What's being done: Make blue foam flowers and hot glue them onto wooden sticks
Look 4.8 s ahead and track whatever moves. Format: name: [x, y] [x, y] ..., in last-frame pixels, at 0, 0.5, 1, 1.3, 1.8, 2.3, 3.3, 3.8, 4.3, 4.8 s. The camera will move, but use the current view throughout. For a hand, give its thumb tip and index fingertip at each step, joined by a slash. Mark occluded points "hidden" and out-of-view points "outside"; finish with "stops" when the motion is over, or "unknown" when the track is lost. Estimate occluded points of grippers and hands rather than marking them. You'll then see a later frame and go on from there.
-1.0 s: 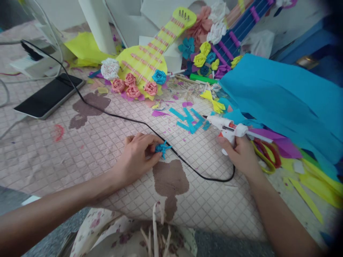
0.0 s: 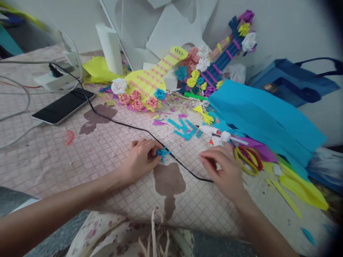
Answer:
right hand: [211, 160]/[208, 160] [176, 152]/[169, 153] [174, 151]/[168, 152] [173, 151]/[167, 152] [175, 149]/[174, 149] [244, 132]/[248, 129] [198, 148]/[197, 152] [198, 151]/[198, 158] [195, 153]/[194, 157] [195, 154]/[190, 153]

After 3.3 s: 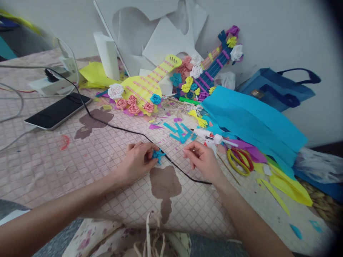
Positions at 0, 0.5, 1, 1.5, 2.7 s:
left hand: [161, 161]/[164, 154] [160, 161]/[163, 155] [160, 160]/[163, 154] [160, 162]/[163, 152] [160, 135]/[159, 137]
right hand: [192, 151]/[192, 155] [193, 154]/[193, 160] [190, 156]/[190, 160] [190, 156]/[186, 156] [229, 161]/[232, 169]

